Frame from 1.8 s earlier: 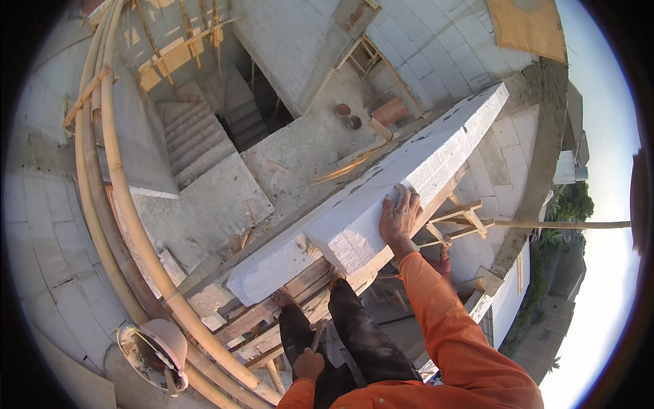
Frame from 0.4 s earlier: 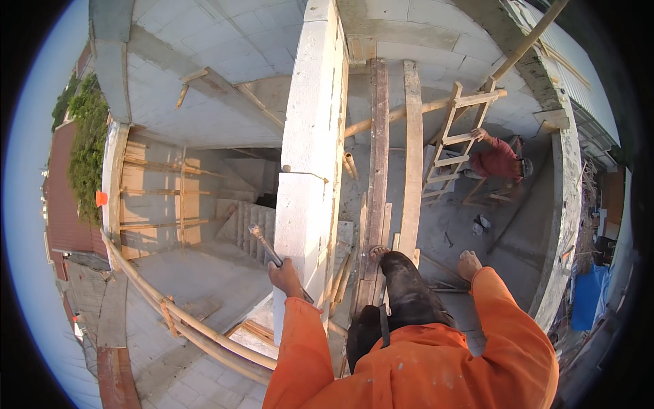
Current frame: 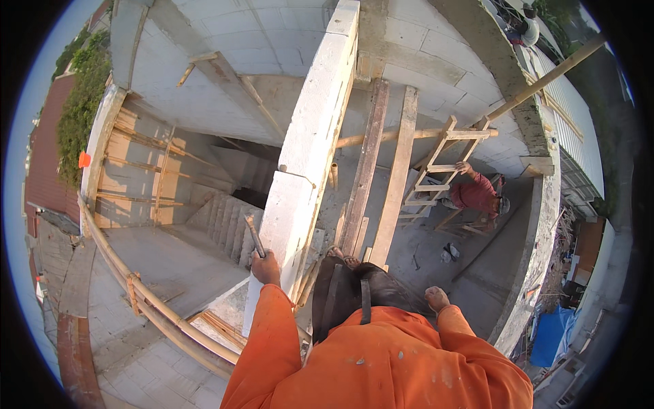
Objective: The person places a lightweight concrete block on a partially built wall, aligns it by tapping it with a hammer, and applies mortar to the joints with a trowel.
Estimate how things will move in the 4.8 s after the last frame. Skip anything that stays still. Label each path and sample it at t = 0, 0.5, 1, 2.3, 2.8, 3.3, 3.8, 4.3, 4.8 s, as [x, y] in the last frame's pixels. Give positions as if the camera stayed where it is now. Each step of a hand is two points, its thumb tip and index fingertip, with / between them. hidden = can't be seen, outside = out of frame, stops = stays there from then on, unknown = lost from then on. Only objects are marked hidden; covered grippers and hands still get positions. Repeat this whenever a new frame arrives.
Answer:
claw hammer: [256, 239] [265, 241] [267, 244] [274, 192] [336, 214] [371, 174] [356, 186] [332, 189] [303, 197]
left hand: [269, 251]/[260, 253] [275, 254]/[269, 259] [277, 256]/[275, 265] [291, 190]/[294, 200] [343, 196]/[354, 194] [373, 167]/[373, 158] [350, 179]/[344, 169] [331, 176]/[334, 165] [315, 182]/[327, 186]
right hand: [427, 296]/[428, 295] [426, 188]/[425, 183] [306, 123]/[295, 109] [304, 129]/[300, 126] [294, 123]/[293, 119] [286, 180]/[272, 179] stops

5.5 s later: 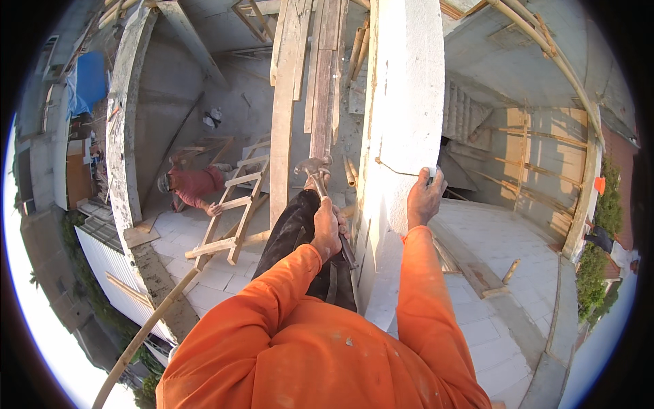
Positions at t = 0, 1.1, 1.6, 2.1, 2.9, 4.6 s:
claw hammer: [321, 190] [306, 188] [355, 190] [354, 188] [365, 196] [318, 314]
left hand: [332, 199]/[342, 214] [306, 189]/[318, 202] [352, 195]/[356, 211] [350, 193]/[355, 210] [347, 217]/[331, 210] [314, 312]/[316, 301]
right hand: [427, 170]/[438, 171] [415, 210]/[431, 211] [406, 216]/[416, 217] [402, 217]/[411, 215] [393, 212]/[406, 211] [368, 339]/[368, 341]

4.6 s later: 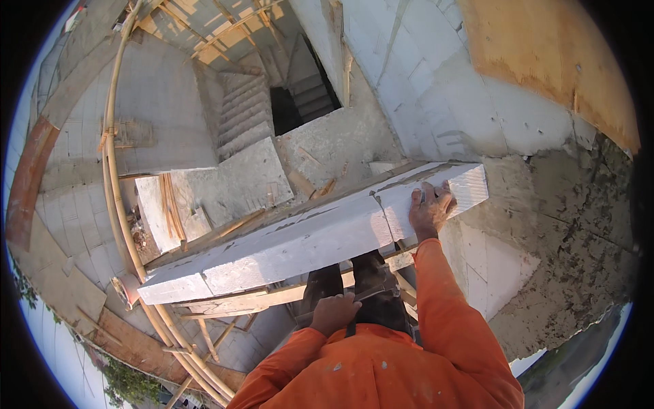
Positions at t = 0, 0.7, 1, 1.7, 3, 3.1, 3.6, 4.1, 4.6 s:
claw hammer: [370, 292] [371, 266] [356, 284] [322, 283] [332, 282] [324, 282] [363, 293] [370, 289] [373, 239]
left hand: [359, 305]/[347, 303] [360, 279]/[352, 272] [345, 294]/[339, 284] [311, 299]/[304, 290] [324, 292]/[325, 275] [320, 292]/[321, 277] [338, 277]/[342, 264] [340, 281]/[343, 267] [338, 264]/[340, 247]
right hand: [416, 191]/[425, 184] [407, 194]/[417, 186] [409, 192]/[420, 184] [396, 189]/[414, 179] [385, 184]/[405, 171] [382, 182]/[404, 170] [391, 182]/[401, 172] stops

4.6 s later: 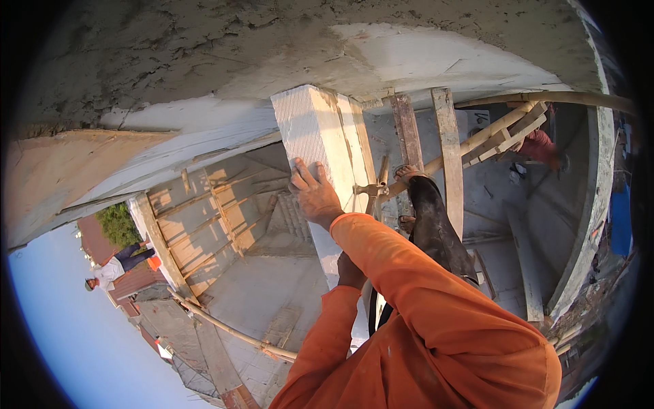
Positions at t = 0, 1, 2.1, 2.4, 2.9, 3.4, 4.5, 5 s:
claw hammer: [370, 204] [389, 206] [364, 296] [354, 291] [364, 262] [359, 252] [280, 145] [282, 143]
left hand: [375, 252]/[364, 240] [378, 257]/[369, 249] [370, 330]/[358, 335] [368, 316]/[363, 324] [376, 279]/[377, 285] [373, 271]/[376, 275] [282, 164]/[289, 165] [281, 161]/[288, 161]
right hand: [297, 197]/[294, 182] [299, 198]/[297, 182] [304, 198]/[302, 181] [308, 195]/[305, 178] [312, 191]/[309, 171] [309, 187]/[302, 164] [313, 184]/[347, 156] [314, 185]/[348, 158]

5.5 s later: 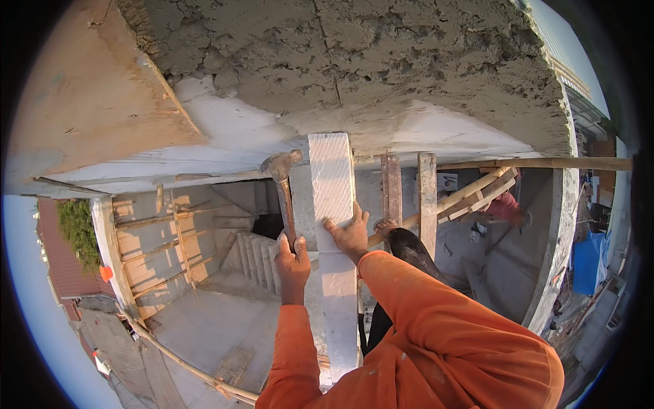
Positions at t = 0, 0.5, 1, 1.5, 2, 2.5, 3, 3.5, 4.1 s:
claw hammer: [287, 202] [329, 198] [338, 324] [368, 326] [361, 333] [377, 360] [473, 351] [443, 370] outside
left hand: [302, 235]/[288, 225] [324, 235]/[312, 223] [350, 339]/[346, 341] [383, 337]/[382, 334] [378, 339]/[378, 336] [391, 363]/[389, 359] [467, 343]/[471, 338] [449, 370]/[453, 365] outside
right hand: [326, 224]/[357, 203] [329, 219]/[359, 198] [337, 208]/[360, 187] [353, 236]/[333, 214] [342, 220]/[323, 199] [326, 319]/[301, 318] [347, 385]/[329, 390] [349, 380]/[330, 384] [348, 401]/[333, 397]

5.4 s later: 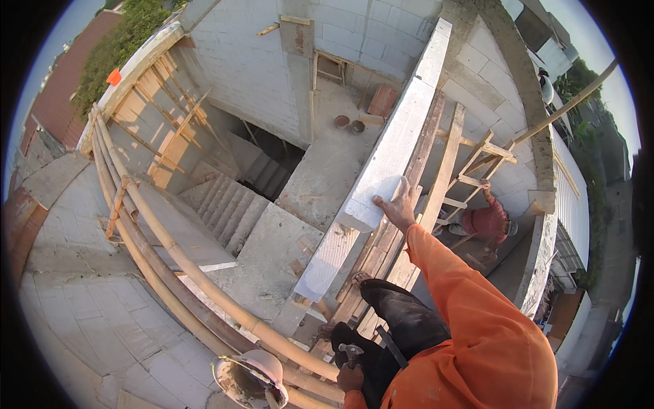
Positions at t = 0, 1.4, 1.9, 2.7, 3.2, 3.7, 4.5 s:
claw hammer: [352, 358] [351, 367] [351, 367] [330, 352] [285, 319] [271, 301] [280, 289]
left hand: [358, 366]/[352, 368] [345, 368]/[341, 373] [350, 369]/[345, 374] [337, 358]/[332, 361] [294, 330]/[296, 336] [271, 317]/[274, 317] [278, 301]/[279, 305]
right hand: [374, 198]/[401, 176] [390, 192]/[388, 180] [391, 191]/[391, 180] [364, 171]/[369, 147] [365, 176]/[368, 160] [346, 182]/[353, 165] [358, 187]/[369, 173]

